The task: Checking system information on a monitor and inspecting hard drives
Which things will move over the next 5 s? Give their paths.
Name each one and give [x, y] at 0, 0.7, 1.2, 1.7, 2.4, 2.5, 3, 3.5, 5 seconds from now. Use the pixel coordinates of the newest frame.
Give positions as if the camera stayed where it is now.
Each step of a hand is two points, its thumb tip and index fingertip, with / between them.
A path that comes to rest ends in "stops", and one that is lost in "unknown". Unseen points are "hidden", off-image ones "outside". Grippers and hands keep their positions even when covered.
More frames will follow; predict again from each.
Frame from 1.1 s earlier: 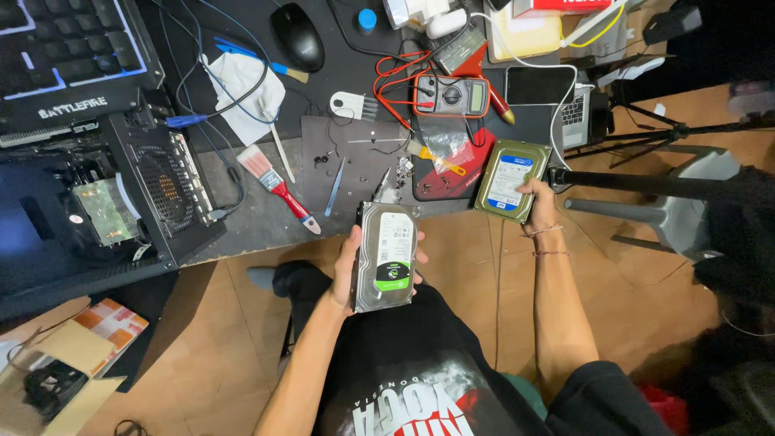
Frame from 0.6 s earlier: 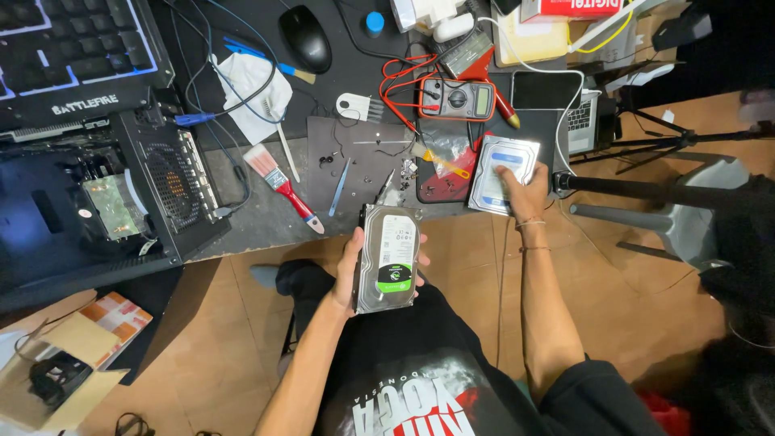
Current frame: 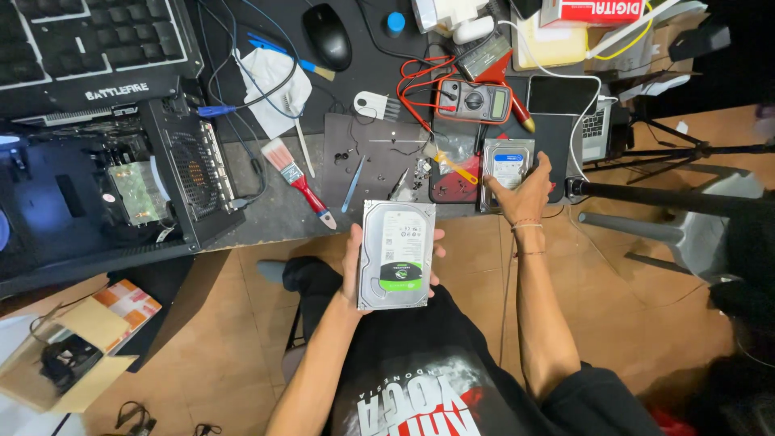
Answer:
hard drive with green label: [396, 254] [400, 235] [440, 211] [513, 173] [513, 174] [513, 174] [513, 173] [504, 182] [504, 182]
left hand: [358, 221]/[434, 230] [387, 217]/[404, 207] [433, 224]/[405, 191] [437, 234]/[408, 199] [433, 238]/[411, 208] [432, 238]/[411, 207] [417, 237]/[422, 247] [316, 298]/[315, 260] outside
right hand: [488, 178]/[544, 153] [415, 241]/[428, 190] [424, 238]/[455, 177] [480, 186]/[542, 157] [482, 184]/[542, 160] [482, 184]/[541, 160] [474, 175]/[503, 163] [319, 233]/[301, 233] outside

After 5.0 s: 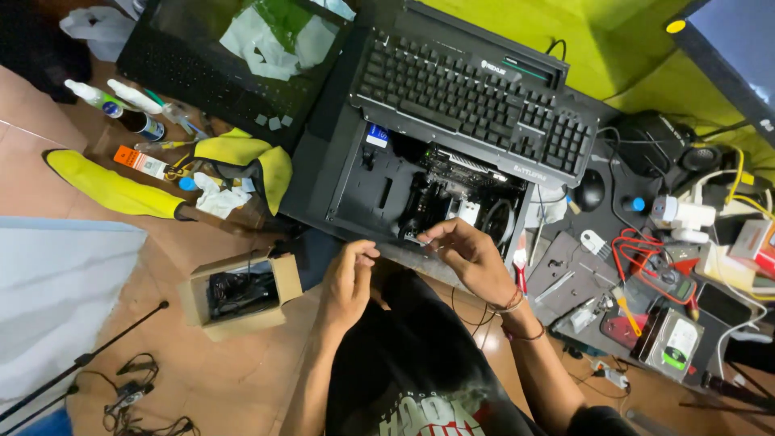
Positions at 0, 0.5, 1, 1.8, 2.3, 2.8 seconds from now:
left hand: [364, 259]/[375, 251] [401, 228]/[407, 227] [410, 226]/[407, 239] [429, 205]/[429, 204] [396, 161]/[398, 159] [404, 57]/[406, 54]
right hand: [440, 252]/[426, 234] [463, 218]/[449, 206] [471, 211]/[458, 197] [522, 176]/[515, 166] [509, 151]/[505, 142] [517, 89]/[514, 78]

